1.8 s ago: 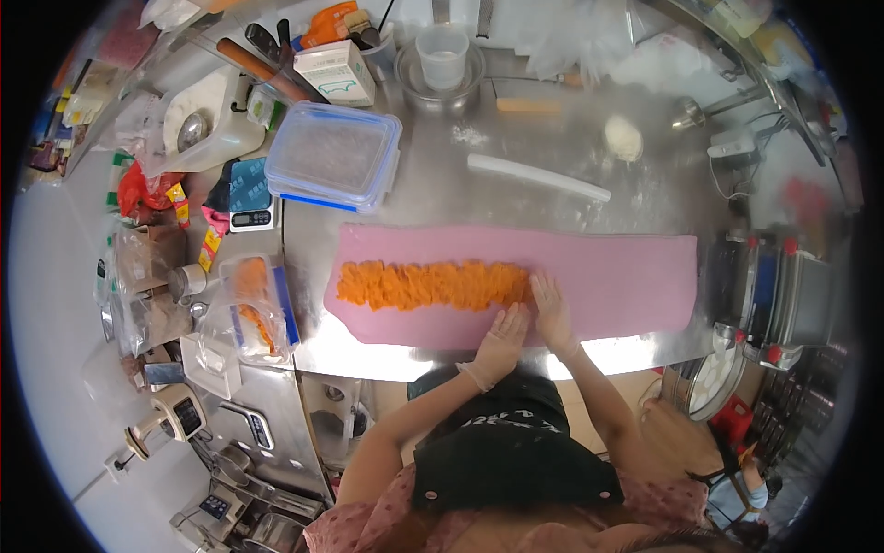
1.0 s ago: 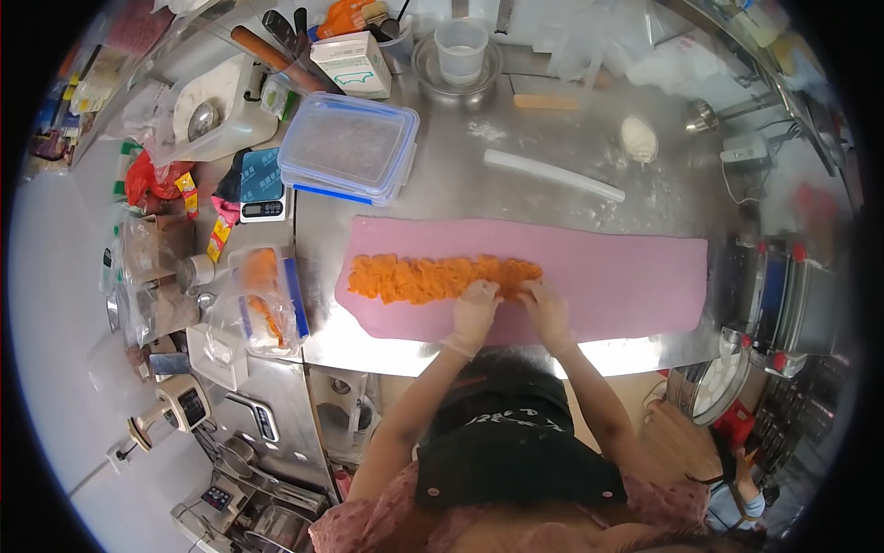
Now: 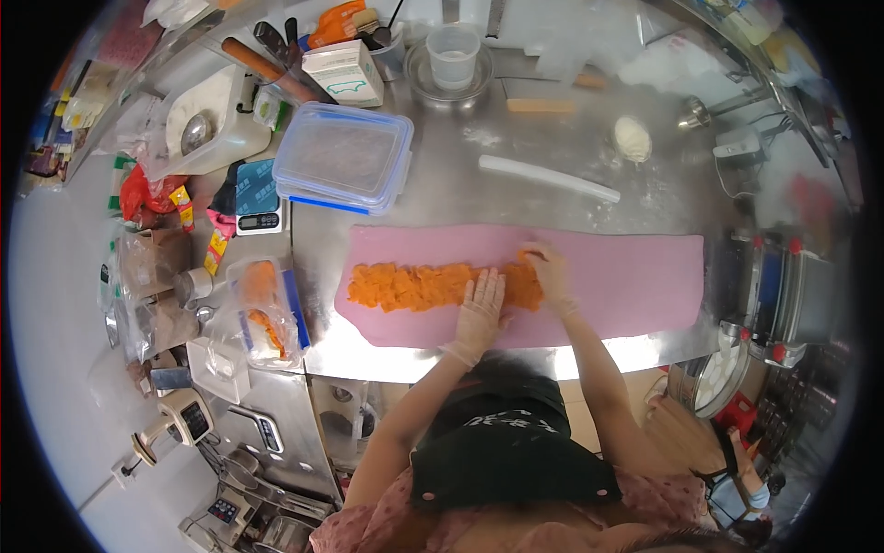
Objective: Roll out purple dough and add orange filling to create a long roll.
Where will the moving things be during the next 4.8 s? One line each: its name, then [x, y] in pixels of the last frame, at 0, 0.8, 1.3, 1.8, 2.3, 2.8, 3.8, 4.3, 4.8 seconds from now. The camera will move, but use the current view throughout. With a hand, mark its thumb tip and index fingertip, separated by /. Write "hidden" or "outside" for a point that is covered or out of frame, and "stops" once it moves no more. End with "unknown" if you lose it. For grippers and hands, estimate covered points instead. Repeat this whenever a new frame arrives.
strip of orange filling: [442, 286] [442, 284] [448, 283] stops
left hand: [509, 316]/[498, 275] [532, 323]/[529, 278] [403, 275]/[400, 261] [415, 308]/[388, 278] [424, 306]/[408, 275] [409, 298]/[396, 275] [367, 325]/[367, 311] [372, 334]/[375, 324] [387, 314]/[377, 288]
right hand: [528, 259]/[524, 251] [536, 305]/[538, 275] [492, 296]/[488, 276] [415, 273]/[408, 268] [404, 266]/[406, 260] [398, 268]/[397, 261] [392, 296]/[387, 280] [381, 289]/[382, 277] [395, 296]/[386, 285]

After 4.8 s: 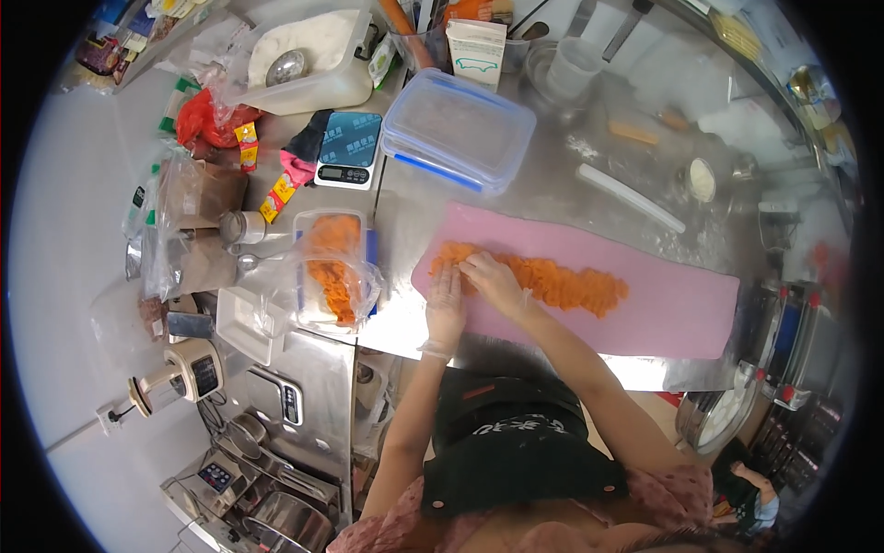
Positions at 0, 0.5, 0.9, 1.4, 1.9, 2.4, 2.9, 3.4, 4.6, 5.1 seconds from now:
left hand: [456, 297]/[453, 270] [481, 288]/[468, 265] [456, 272]/[444, 261] [446, 292]/[437, 282] [460, 279]/[455, 269] [476, 281]/[472, 278] [471, 291]/[463, 283] [467, 285]/[477, 262] [523, 315]/[518, 265] [553, 322]/[550, 270]
right hand: [470, 280]/[463, 268] [544, 271]/[541, 263] [612, 289]/[610, 278] [621, 304]/[623, 294] [558, 301]/[558, 286] [480, 277]/[497, 266] [498, 281]/[499, 268] [495, 290]/[487, 272] [527, 307]/[538, 275] [551, 318]/[564, 286]

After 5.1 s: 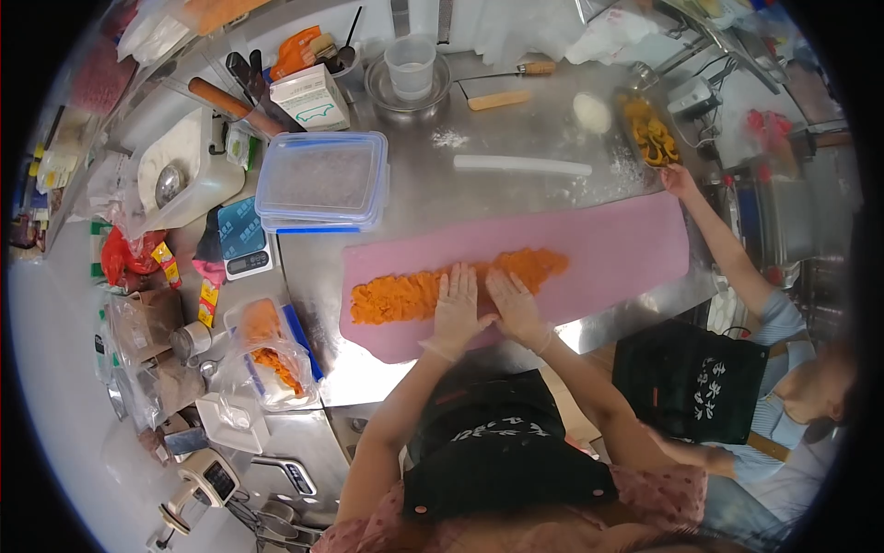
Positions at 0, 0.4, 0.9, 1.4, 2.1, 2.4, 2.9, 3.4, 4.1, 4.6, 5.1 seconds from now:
lump of orange filling: hidden hidden hidden hidden hidden hidden [313, 341] [313, 341] [322, 356] [322, 356] [320, 347]
clear plastic wrap: [262, 357] [262, 357] [262, 357] [262, 357] [262, 357] [262, 357] [288, 347] [300, 351] [304, 353] [304, 346] [298, 341]
left hand: [494, 314]/[470, 267] [494, 317]/[478, 265] [517, 321]/[491, 272] [537, 317]/[508, 271] [513, 320]/[484, 281] [389, 349]/[375, 336] [285, 353]/[275, 345] [317, 356]/[303, 362] [323, 352]/[333, 347] [303, 351]/[326, 338] [290, 352]/[318, 340]
right hand: [491, 311]/[491, 276] [493, 303]/[486, 272] [526, 306]/[524, 275] [537, 294]/[544, 259] [517, 298]/[515, 261] [458, 300]/[452, 271] [307, 347]/[303, 346] [315, 372]/[317, 362] [327, 372]/[329, 361] [331, 383]/[320, 350] [310, 351]/[302, 341]

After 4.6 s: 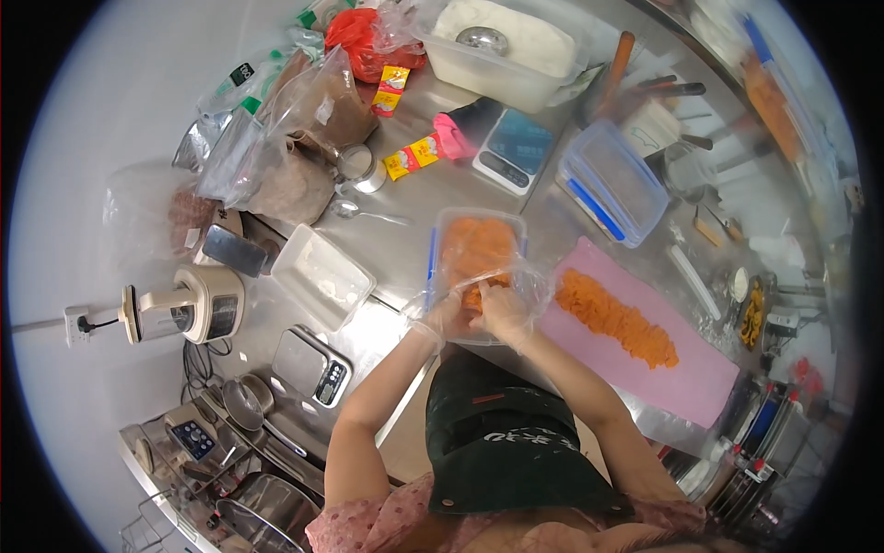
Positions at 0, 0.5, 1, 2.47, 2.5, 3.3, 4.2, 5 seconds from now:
lump of orange filling: [475, 294] [482, 286] [478, 282] [613, 360] [612, 360] [619, 366] [650, 382] [671, 370]
clear plastic wrap: [497, 276] [494, 268] [474, 265] [488, 264] stops
left hand: [475, 277]/[493, 284] [468, 269]/[485, 279] [432, 276]/[443, 278] [625, 363]/[615, 344] [624, 362]/[614, 343] [632, 367]/[622, 348] [626, 359]/[632, 343] [671, 378]/[674, 358]
right hand: [472, 323]/[485, 289] [479, 282]/[472, 268] [470, 270]/[464, 258] [645, 365]/[652, 355] [647, 365]/[653, 355] [652, 367]/[655, 362] [662, 374]/[655, 364] [676, 378]/[678, 363]

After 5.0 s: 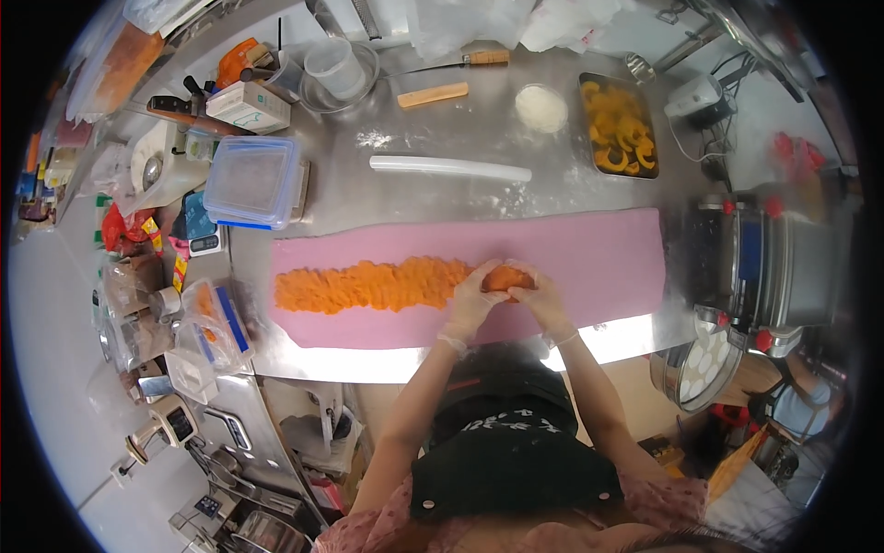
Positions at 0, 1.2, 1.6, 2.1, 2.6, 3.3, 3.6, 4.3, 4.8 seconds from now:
strip of orange filling: [387, 285] [399, 285] [401, 283] [404, 282] [406, 283] stops
left hand: [507, 293]/[499, 265] [498, 305]/[503, 275] [504, 305]/[515, 275] [504, 311]/[508, 281] [474, 299]/[473, 277] [480, 299]/[484, 273] [499, 307]/[504, 280] [487, 322]/[491, 296] [478, 323]/[481, 296]
right hand: [512, 289]/[509, 267] [523, 285]/[521, 263] [532, 281]/[528, 264] [538, 290]/[525, 268] [509, 286]/[495, 267] [521, 272]/[514, 257] [556, 280]/[548, 266] [504, 281]/[502, 275] [478, 271]/[477, 265]

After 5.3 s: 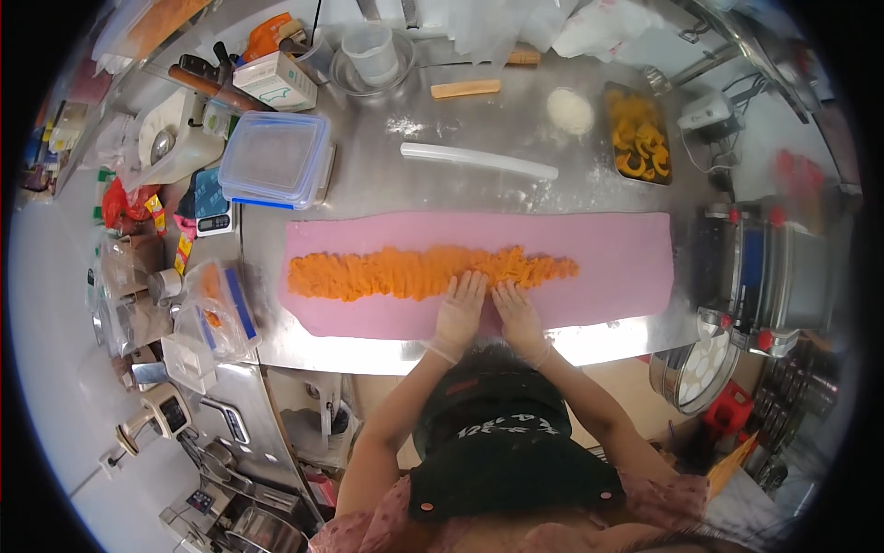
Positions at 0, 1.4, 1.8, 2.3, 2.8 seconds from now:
left hand: [475, 304]/[485, 277] [512, 285]/[517, 257] [528, 289]/[529, 266] [534, 303]/[539, 283] [530, 313]/[538, 287]
right hand: [506, 315]/[499, 288] [538, 298]/[530, 270] [554, 279]/[549, 260] [543, 271]/[545, 263] [532, 265]/[541, 257]

